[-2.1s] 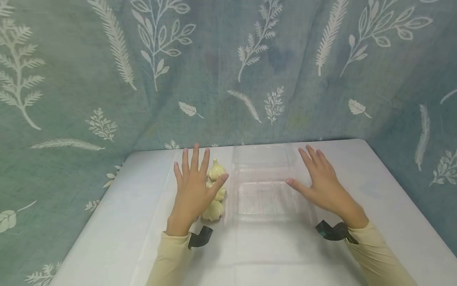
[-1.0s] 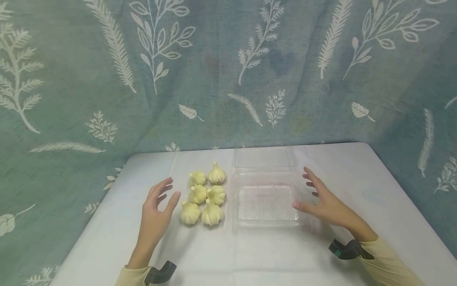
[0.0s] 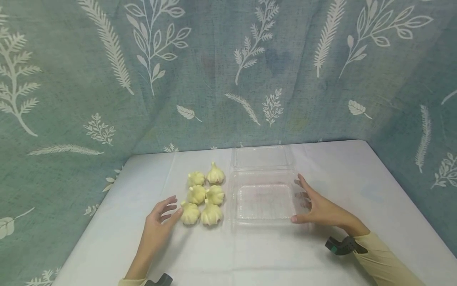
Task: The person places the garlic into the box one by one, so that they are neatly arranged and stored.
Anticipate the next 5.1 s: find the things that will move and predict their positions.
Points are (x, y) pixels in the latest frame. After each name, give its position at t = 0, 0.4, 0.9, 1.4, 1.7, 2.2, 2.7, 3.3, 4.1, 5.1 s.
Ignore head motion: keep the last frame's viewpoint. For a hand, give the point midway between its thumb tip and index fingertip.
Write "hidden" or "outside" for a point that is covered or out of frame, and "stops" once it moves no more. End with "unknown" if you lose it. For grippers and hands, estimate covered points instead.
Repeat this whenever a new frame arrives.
pale garlic bulb: (190, 214) (190, 214) (190, 213) (191, 213) (191, 213) (189, 212) (186, 208) (188, 201) (208, 189) (235, 178)
left hand: (171, 202) (175, 206) (177, 206) (178, 207) (177, 206) (174, 205) (171, 202) (173, 195) (192, 184) (219, 173)

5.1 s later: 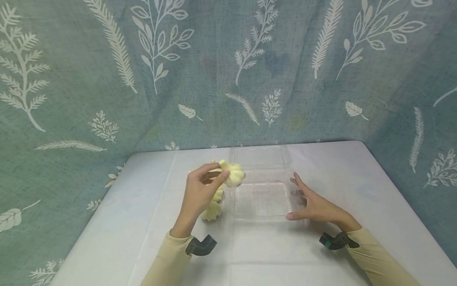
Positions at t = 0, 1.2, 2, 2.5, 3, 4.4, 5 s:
pale garlic bulb: (234, 174) (265, 169) (276, 175) (280, 178) (281, 182) (282, 188) (283, 188)
left hand: (218, 169) (251, 163) (264, 170) (269, 172) (270, 176) (272, 183) (270, 179)

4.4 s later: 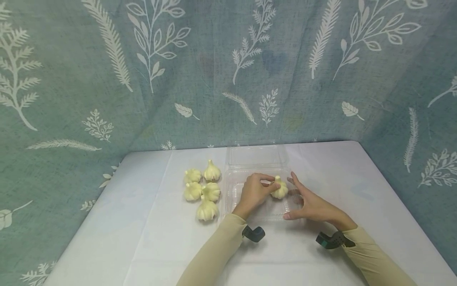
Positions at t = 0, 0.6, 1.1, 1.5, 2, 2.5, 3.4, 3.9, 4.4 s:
left hand: (269, 182) (267, 179) (263, 177) (259, 175) (245, 170) (222, 162) (175, 155) (167, 161) (170, 169)

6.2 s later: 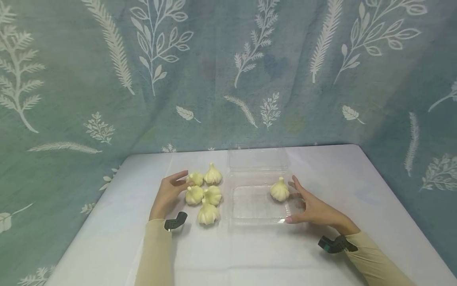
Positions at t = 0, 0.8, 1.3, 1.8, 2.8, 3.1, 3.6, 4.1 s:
pale garlic bulb: (196, 179) (196, 180) (194, 181) (195, 180) (186, 177) (185, 174) (188, 168) (192, 165)
left hand: (183, 177) (184, 178) (182, 179) (184, 178) (177, 176) (176, 173) (178, 168) (182, 165)

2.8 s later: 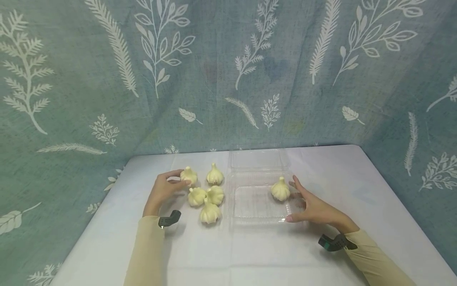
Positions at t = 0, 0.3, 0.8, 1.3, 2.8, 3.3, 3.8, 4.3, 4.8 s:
pale garlic bulb: (189, 176) (187, 173) (190, 167) (195, 164) (227, 163) (240, 167) (255, 172) (266, 180) (276, 188)
left hand: (180, 176) (178, 173) (180, 168) (184, 165) (215, 166) (229, 169) (243, 173) (255, 180) (265, 188)

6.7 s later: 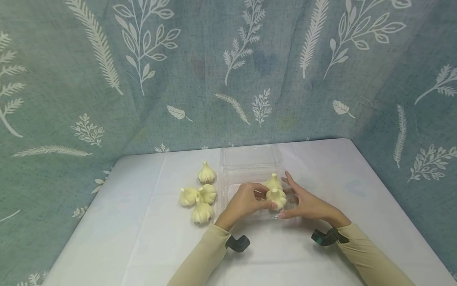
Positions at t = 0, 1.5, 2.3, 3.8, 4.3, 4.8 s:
left hand: (265, 199) (267, 206) (266, 205) (203, 170) (175, 165) (171, 167)

